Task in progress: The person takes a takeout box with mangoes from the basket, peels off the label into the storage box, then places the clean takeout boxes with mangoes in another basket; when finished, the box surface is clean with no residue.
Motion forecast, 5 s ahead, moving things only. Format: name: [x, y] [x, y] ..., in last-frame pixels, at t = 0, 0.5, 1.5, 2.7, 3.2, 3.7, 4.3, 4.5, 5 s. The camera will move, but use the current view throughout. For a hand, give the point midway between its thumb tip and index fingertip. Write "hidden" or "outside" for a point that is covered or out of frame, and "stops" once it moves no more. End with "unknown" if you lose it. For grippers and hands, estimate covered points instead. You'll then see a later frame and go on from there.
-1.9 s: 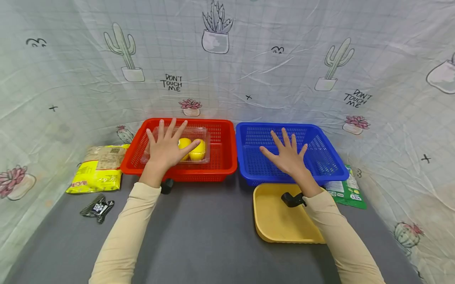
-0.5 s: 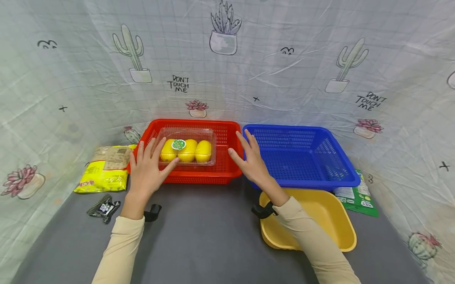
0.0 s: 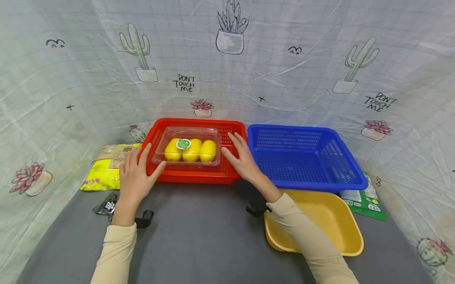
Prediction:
round green and white label: [183, 144] [183, 144] [183, 144] [186, 145] [185, 147] [185, 148] [186, 144] [187, 142] [190, 137]
left hand: [155, 154] [149, 161] stops
right hand: [224, 141] [218, 144] [213, 150] [217, 143] [216, 143] [216, 144] [220, 141] [221, 141] [225, 139]

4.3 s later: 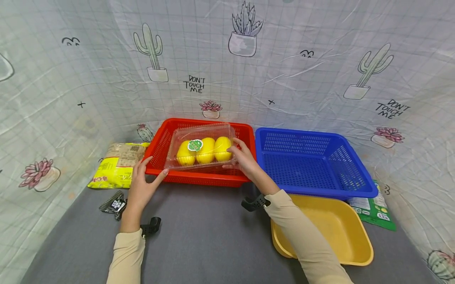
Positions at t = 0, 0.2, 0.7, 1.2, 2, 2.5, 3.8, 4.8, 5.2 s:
clear plastic takeout box of mangoes: [202, 147] [202, 145] [205, 142] [205, 140] [208, 141] [207, 146] [202, 157] [205, 169] [205, 177]
round green and white label: [195, 145] [196, 143] [200, 138] [201, 136] [203, 137] [201, 142] [195, 154] [196, 167] [196, 174]
left hand: [156, 164] [156, 164] [156, 164] [156, 164] [154, 159] [163, 162] [163, 168] [162, 186] [161, 194]
right hand: [228, 143] [230, 143] [234, 141] [237, 140] [241, 140] [241, 144] [237, 160] [242, 175] [245, 184]

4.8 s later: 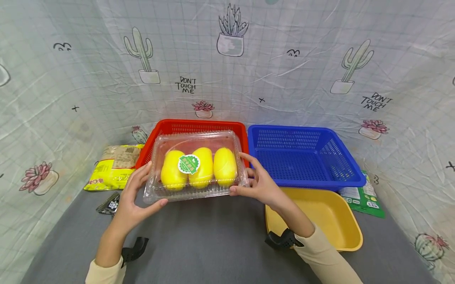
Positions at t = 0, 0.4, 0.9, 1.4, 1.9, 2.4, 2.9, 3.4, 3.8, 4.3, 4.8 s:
clear plastic takeout box of mangoes: [197, 166] [197, 173] [199, 183] [198, 196] [195, 206] [196, 212] [199, 213] [200, 211] [201, 208] stops
round green and white label: [189, 164] [189, 171] [191, 182] [190, 196] [188, 206] [190, 212] [192, 212] [195, 209] stops
left hand: [156, 184] [156, 192] [157, 203] [155, 215] [154, 224] [157, 226] [163, 226] [167, 221] stops
right hand: [233, 170] [236, 178] [240, 189] [239, 202] [235, 214] [235, 220] [233, 221] [234, 218] stops

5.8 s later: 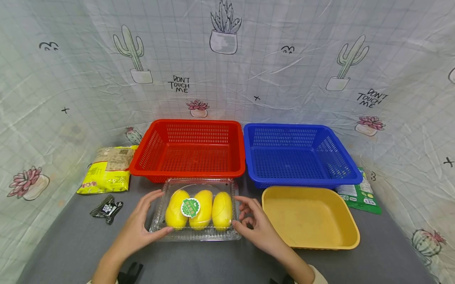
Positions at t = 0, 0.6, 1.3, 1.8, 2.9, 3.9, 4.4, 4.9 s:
right hand: [232, 212] [217, 210] [196, 208] [192, 208] [191, 205] stops

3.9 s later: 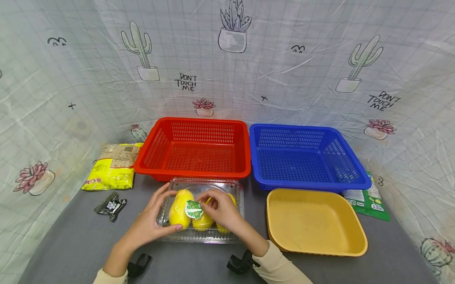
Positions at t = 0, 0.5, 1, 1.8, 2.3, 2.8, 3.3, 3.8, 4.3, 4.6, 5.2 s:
round green and white label: [194, 210] [196, 210] [199, 213] [222, 208] [240, 206] [259, 208] [279, 210] [295, 215] [293, 219] stops
right hand: [197, 204] [198, 202] [199, 205] [223, 200] [241, 199] [261, 200] [283, 202] [298, 206] [296, 214] [296, 215] [301, 212]

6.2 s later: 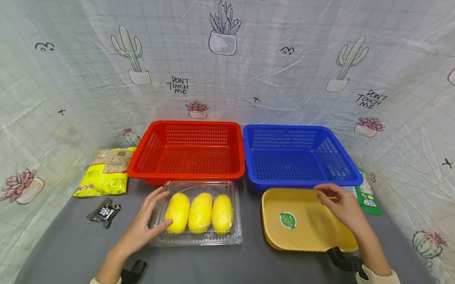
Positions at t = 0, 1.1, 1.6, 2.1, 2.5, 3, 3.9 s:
clear plastic takeout box of mangoes: [198, 213] [199, 215] [201, 219] [203, 222] [205, 224] [210, 215] [231, 186]
left hand: [168, 207] [167, 207] [168, 209] [167, 211] [170, 209] [171, 203] [186, 182]
right hand: [315, 192] [322, 182] stops

